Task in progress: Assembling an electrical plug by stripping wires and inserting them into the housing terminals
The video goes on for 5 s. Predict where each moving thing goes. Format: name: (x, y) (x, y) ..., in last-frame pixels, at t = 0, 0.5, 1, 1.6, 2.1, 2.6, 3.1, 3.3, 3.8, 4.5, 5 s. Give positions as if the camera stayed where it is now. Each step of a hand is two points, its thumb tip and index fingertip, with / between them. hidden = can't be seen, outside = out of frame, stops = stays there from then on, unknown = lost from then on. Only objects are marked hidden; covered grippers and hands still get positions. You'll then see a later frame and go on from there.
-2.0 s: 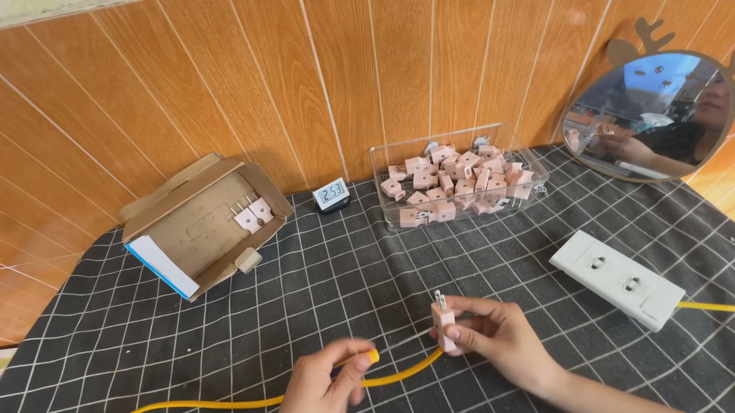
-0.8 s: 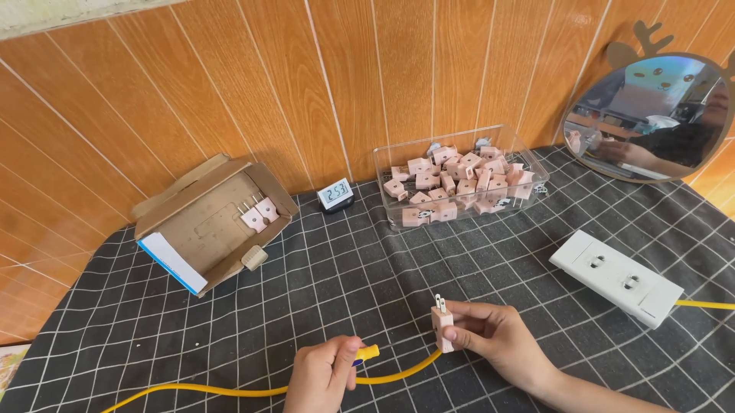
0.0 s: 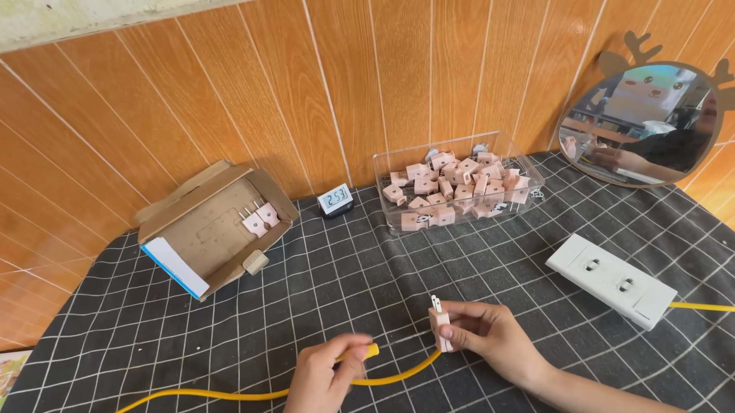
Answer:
yellow-handled screwdriver: (374, 349) (375, 342) (372, 341) (372, 348) (372, 343) (373, 347) (402, 392) (406, 399) (404, 391) (382, 346) (380, 346)
pink plug housing half: (443, 329) (444, 327) (444, 328) (443, 332) (443, 331) (448, 328) (450, 332) (449, 307) (470, 286) (479, 279) (479, 279)
pink plug housing half: (435, 328) (436, 326) (435, 328) (435, 332) (435, 332) (435, 327) (433, 332) (435, 312) (463, 292) stops
metal plug prong: (434, 302) (433, 299) (432, 300) (436, 306) (434, 306) (441, 303) (441, 308) (444, 326) (433, 305) (446, 315) (449, 320)
metal plug prong: (439, 305) (437, 303) (437, 303) (440, 310) (438, 310) (444, 308) (447, 310) (448, 327) (437, 306) (439, 306) (444, 324)
left hand: (363, 347)/(371, 340) (368, 351)/(375, 322) (360, 343)/(371, 328) (367, 353)/(372, 326) (365, 349)/(369, 317) (365, 347)/(372, 334) (398, 389)/(392, 376) (391, 395)/(394, 383) (395, 391)/(391, 376) (378, 355)/(383, 332) (376, 353)/(383, 333)
right hand: (444, 333)/(431, 306) (443, 329)/(431, 302) (441, 327)/(428, 310) (440, 335)/(432, 313) (440, 335)/(431, 314) (441, 328)/(439, 309) (443, 325)/(426, 316) (444, 307)/(432, 311) (459, 300)/(459, 270) (456, 314)/(449, 311) (451, 323)/(447, 319)

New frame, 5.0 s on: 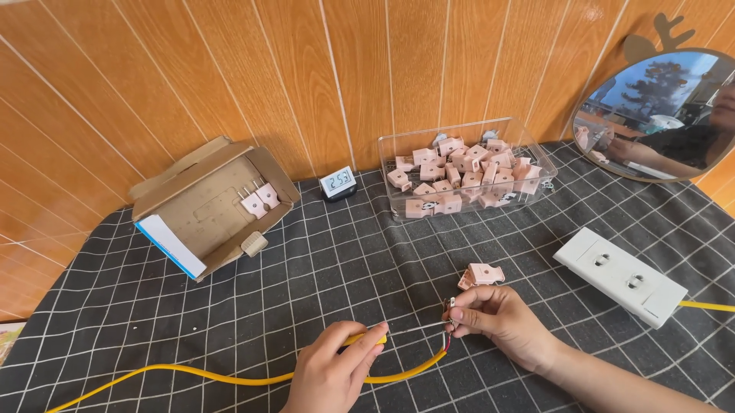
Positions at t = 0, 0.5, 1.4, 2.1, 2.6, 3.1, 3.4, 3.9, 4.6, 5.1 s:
yellow-handled screwdriver: (381, 337) (378, 341) (387, 371) (389, 355) (374, 336) (377, 339) (378, 341) (370, 333) (363, 361) (341, 335)
yellow cable with stripped end: (256, 382) (253, 382) (230, 375) (254, 384) (262, 385) (259, 382) (256, 383) (264, 381) (252, 342) (240, 316)
pink plug housing half: (486, 273) (486, 273) (500, 238) stops
pink plug housing half: (472, 282) (472, 282) (502, 260) (506, 255) stops
metal plug prong: (451, 312) (447, 315) (487, 258) stops
metal plug prong: (446, 315) (443, 320) (417, 298) (443, 312) stops
left hand: (377, 343)/(384, 324) (385, 351)/(381, 328) (388, 370)/(386, 363) (390, 367)/(383, 340) (369, 338)/(373, 330) (364, 337)/(372, 313) (362, 335)/(376, 331) (361, 337)/(370, 316) (366, 337)/(357, 324) (334, 316)/(332, 279)
right hand: (454, 316)/(450, 311) (449, 318)/(445, 314) (481, 262)/(480, 250) (448, 311)/(433, 307) (450, 312)/(440, 313) (449, 312)/(445, 315) (450, 314)/(444, 314) (446, 311)/(439, 315) (457, 307)/(446, 302) (454, 306)/(446, 306)

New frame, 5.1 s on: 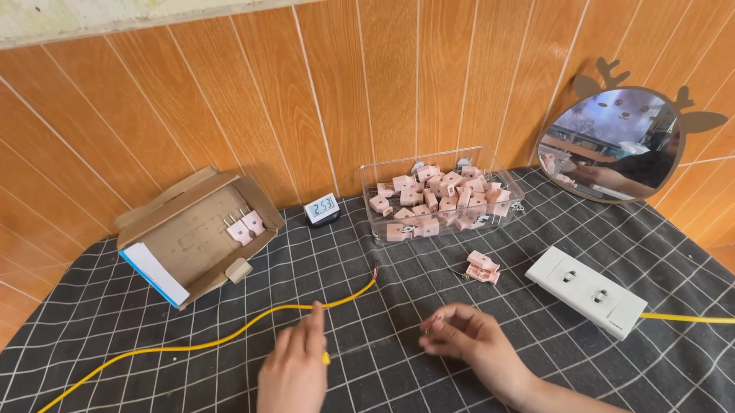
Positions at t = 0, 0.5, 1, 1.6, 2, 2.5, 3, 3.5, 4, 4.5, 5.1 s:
yellow-handled screwdriver: (326, 359) hidden hidden hidden outside outside outside (354, 387) (346, 362) (376, 362) (370, 368)
pink plug housing half: (481, 262) (481, 262) (474, 260) (452, 297) (424, 365) (416, 397) (410, 407) (414, 406) (432, 340) (438, 321) (439, 328)
metal plug prong: (426, 332) hidden hidden (403, 401) (396, 391) (403, 395) (403, 403) (405, 402) (421, 332) (432, 313) (426, 318)
left hand: (319, 340)/(317, 302) (400, 394)/(405, 395) (389, 397)/(393, 404) (382, 386)/(392, 392) (378, 383)/(387, 388) (389, 395)/(394, 391) (389, 391)/(397, 396) (392, 392)/(398, 399) (372, 376)/(349, 349) (371, 375)/(373, 350) (354, 366)/(372, 371)
right hand: (436, 325)/(428, 326) (408, 406)/(403, 394) (470, 275)/(472, 244) (465, 288)/(438, 286) (407, 371)/(409, 387) outside outside outside (422, 352)/(412, 353) (431, 326)/(418, 326) (430, 336)/(426, 340)

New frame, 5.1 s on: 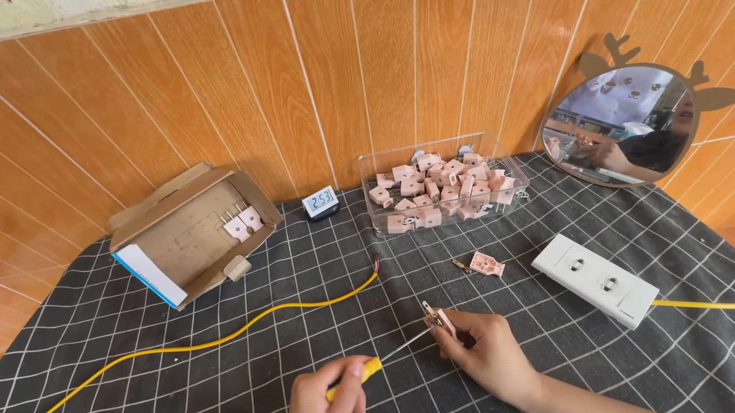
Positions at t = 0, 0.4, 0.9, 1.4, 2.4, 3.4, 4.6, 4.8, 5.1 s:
yellow-handled screwdriver: (374, 365) (379, 370) (372, 368) (374, 370) (370, 364) (364, 383) outside outside outside
pink plug housing half: (444, 324) (443, 328) (440, 334) (439, 337) (454, 294) (441, 311) (444, 325) (440, 335) (437, 345)
metal plug prong: (462, 266) (462, 266) (462, 266) (462, 266) (459, 262) hidden (406, 403) stops
metal plug prong: (431, 312) (427, 315) (426, 324) (424, 326) (444, 286) (431, 303) (437, 312) (432, 319) (429, 330)
left hand: (358, 364)/(377, 368) (387, 390)/(383, 349) (358, 367)/(359, 347) (365, 374)/(365, 354) (374, 368)/(373, 352) (366, 366)/(362, 354) (387, 395)/(412, 386) (387, 397)/(403, 382) (384, 396)/(392, 398)
right hand: (436, 331)/(432, 335) (432, 335)/(434, 337) (429, 341)/(455, 357) (426, 343)/(449, 360) (449, 300)/(459, 305) (437, 319)/(430, 301) (437, 319)/(432, 343) (432, 330)/(429, 349) (425, 340)/(429, 364)

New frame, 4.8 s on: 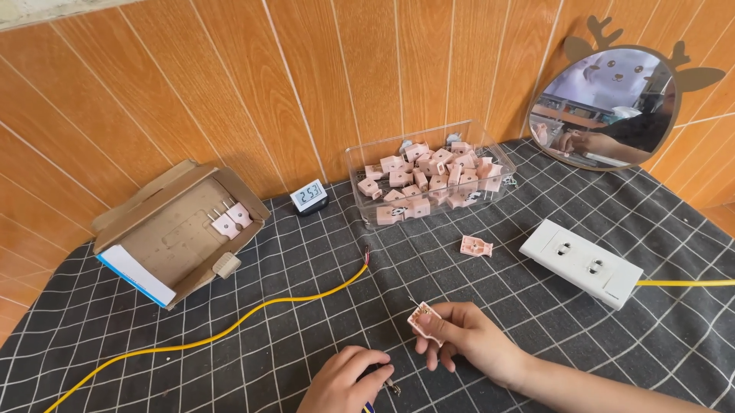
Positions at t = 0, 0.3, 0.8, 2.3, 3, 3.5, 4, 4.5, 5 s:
yellow-handled screwdriver: (369, 408) (370, 412) outside outside (365, 354) (365, 356) (372, 357) (373, 358) (337, 338)
pink plug housing half: (426, 322) (422, 332) (417, 354) (416, 388) (433, 307) (432, 309) (430, 310) (427, 316) (471, 242)
pink plug housing half: (475, 247) (475, 247) (475, 247) (475, 247) (475, 247) (475, 247) (475, 247) (475, 247) (448, 268)
metal plug prong: (393, 387) (393, 391) (394, 365) (400, 379) (422, 297) (418, 299) (414, 300) (411, 305) (462, 235)
metal plug prong: (418, 307) (414, 318) (407, 339) (404, 372) (429, 293) (425, 295) (421, 298) (418, 304) (468, 232)
left hand: (377, 385)/(392, 369) (373, 384)/(380, 386) (378, 370)/(385, 363) (382, 386)/(397, 379) (354, 370)/(363, 341) (348, 366)/(364, 348) (370, 372)/(370, 351) (360, 374)/(377, 362) (328, 344)/(337, 332)
right hand: (417, 318)/(416, 336) (411, 328)/(415, 351) (407, 351)/(401, 370) (409, 397)/(416, 409) (428, 311)/(423, 323) (426, 316)/(420, 322) (423, 318)/(423, 328) (420, 325)/(419, 333) (473, 244)/(474, 224)

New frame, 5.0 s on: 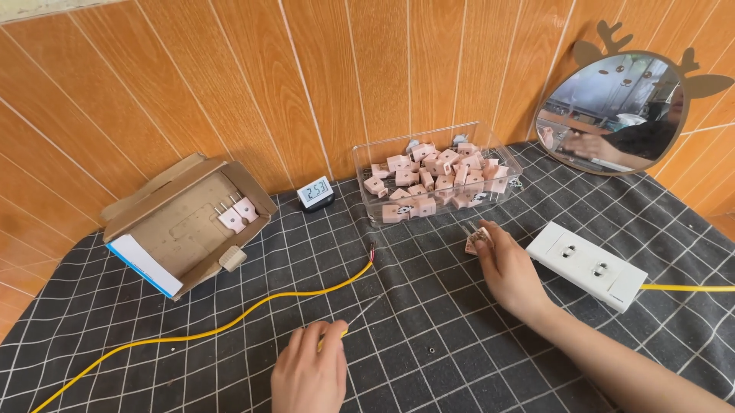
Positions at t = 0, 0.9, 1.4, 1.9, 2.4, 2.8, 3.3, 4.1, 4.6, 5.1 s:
pink plug housing half: (478, 241) (424, 312) (416, 343) (418, 339) (420, 348) (423, 349) (410, 366) (412, 369) (412, 362) (416, 352)
pink plug housing half: (453, 266) (399, 306) (379, 325) (385, 350) (376, 358) (373, 352) (390, 362) (383, 369) (389, 362) (395, 362)
metal plug prong: (469, 234) (412, 310) (402, 347) (403, 342) (405, 348) (406, 343) (396, 363) (395, 363) (396, 357) (403, 335)
metal plug prong: (475, 231) (416, 303) (404, 336) (406, 331) (408, 336) (411, 333) (403, 353) (402, 353) (404, 348) (415, 333)
left hand: (334, 339)/(343, 327) (401, 387)/(400, 341) (399, 382)/(397, 339) (380, 363)/(386, 344) (370, 365)/(374, 357) (362, 349)/(368, 352) (376, 361)/(382, 348) (394, 385)/(396, 343) (396, 383)/(389, 351) (398, 382)/(390, 353)
right hand: (480, 243)/(481, 223) (424, 315)/(412, 283) (411, 344)/(387, 327) (415, 341)/(396, 326) (419, 344)/(394, 350) (421, 345)/(392, 335) (405, 366)/(381, 377) (406, 365)/(383, 374) (409, 362)/(396, 372) (410, 357)/(396, 354)

